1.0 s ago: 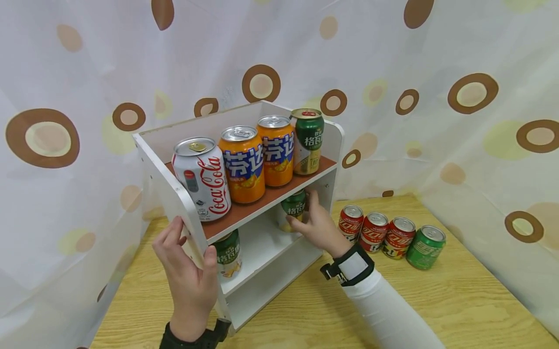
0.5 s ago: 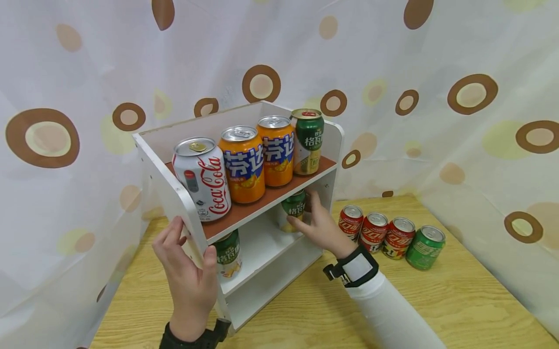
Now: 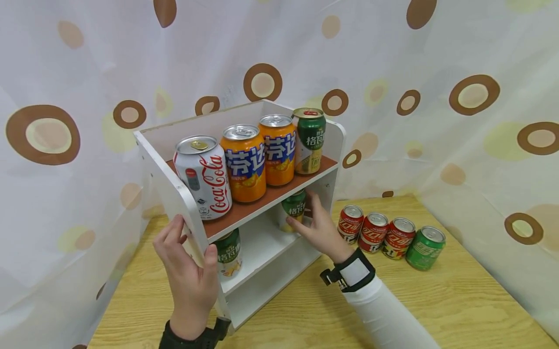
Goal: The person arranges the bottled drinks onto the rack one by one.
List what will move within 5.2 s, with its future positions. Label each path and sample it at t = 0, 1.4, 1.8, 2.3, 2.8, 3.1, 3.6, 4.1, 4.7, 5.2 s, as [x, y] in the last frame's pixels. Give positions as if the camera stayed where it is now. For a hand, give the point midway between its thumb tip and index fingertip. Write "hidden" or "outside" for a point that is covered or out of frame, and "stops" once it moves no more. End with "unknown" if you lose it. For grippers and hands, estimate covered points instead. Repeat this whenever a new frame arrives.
dark green and gold kvass can: [292, 209] [270, 224] [266, 227] [261, 230] [257, 233] stops
right hand: [301, 202] [279, 215] [275, 217] [271, 220] [265, 223] [264, 225] [264, 226] [283, 222] [324, 213] [374, 207]

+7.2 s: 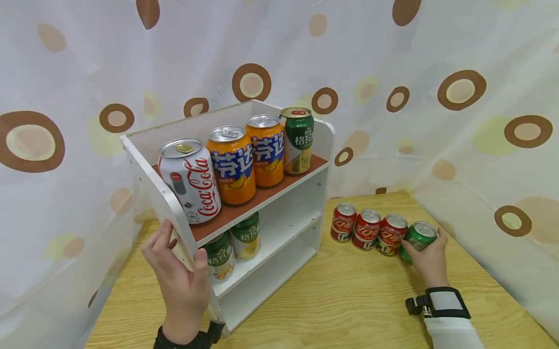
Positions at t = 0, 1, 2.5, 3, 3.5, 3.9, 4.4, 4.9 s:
bright green Sprite can: [417, 241] [420, 240] [410, 212] [376, 206] [349, 203] [332, 203] [317, 204] [308, 206]
right hand: [424, 232] [423, 236] [410, 207] [377, 202] [350, 198] [335, 199] [321, 199] [312, 200]

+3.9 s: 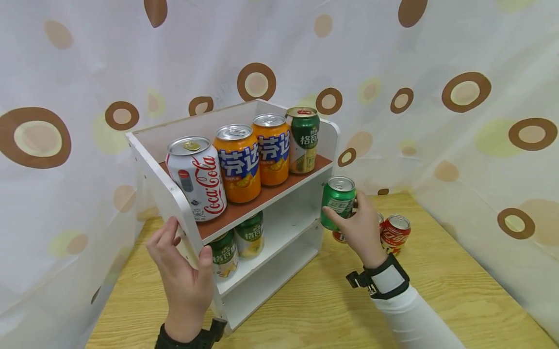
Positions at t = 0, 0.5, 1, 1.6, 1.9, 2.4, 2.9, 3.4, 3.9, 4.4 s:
bright green Sprite can: [337, 203] [322, 204] [313, 205] [307, 206] [305, 204] [302, 203] [300, 202] [299, 201] [298, 201] [295, 203]
right hand: [338, 199] [324, 199] [315, 199] [308, 199] [306, 198] [304, 196] [301, 193] [301, 192] [304, 196] [301, 199]

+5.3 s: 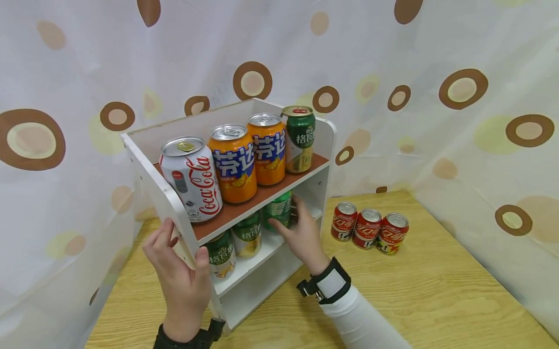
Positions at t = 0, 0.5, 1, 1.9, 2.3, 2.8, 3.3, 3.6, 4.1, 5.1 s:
right hand: [286, 205] [280, 208] [279, 209] [283, 212] [299, 210] [324, 208] [363, 195] [380, 195] [395, 204] [397, 223]

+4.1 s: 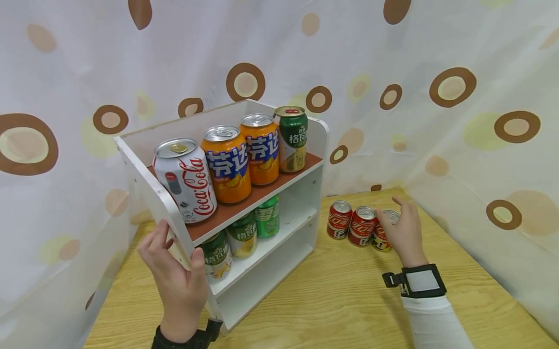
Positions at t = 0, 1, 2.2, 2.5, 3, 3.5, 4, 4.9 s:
red Coca-Cola can: [383, 232] [386, 229] [385, 231] [386, 230] [394, 223] [392, 214] [373, 209] [347, 203]
right hand: [388, 202] [392, 220] [390, 223] [391, 223] [401, 213] [397, 204] [379, 200] [353, 191]

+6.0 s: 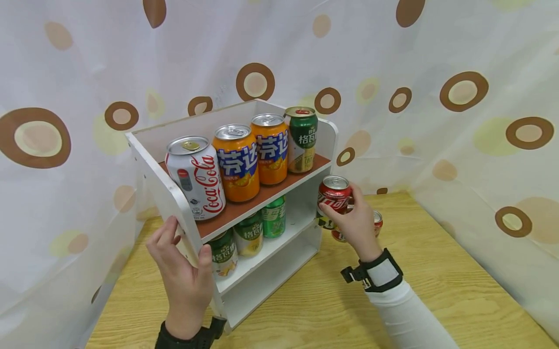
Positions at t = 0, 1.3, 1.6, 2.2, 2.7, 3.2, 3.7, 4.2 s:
red Coca-Cola can: [332, 202] [314, 204] [310, 204] [305, 201] [302, 200] stops
right hand: [335, 192] [317, 194] [313, 193] stops

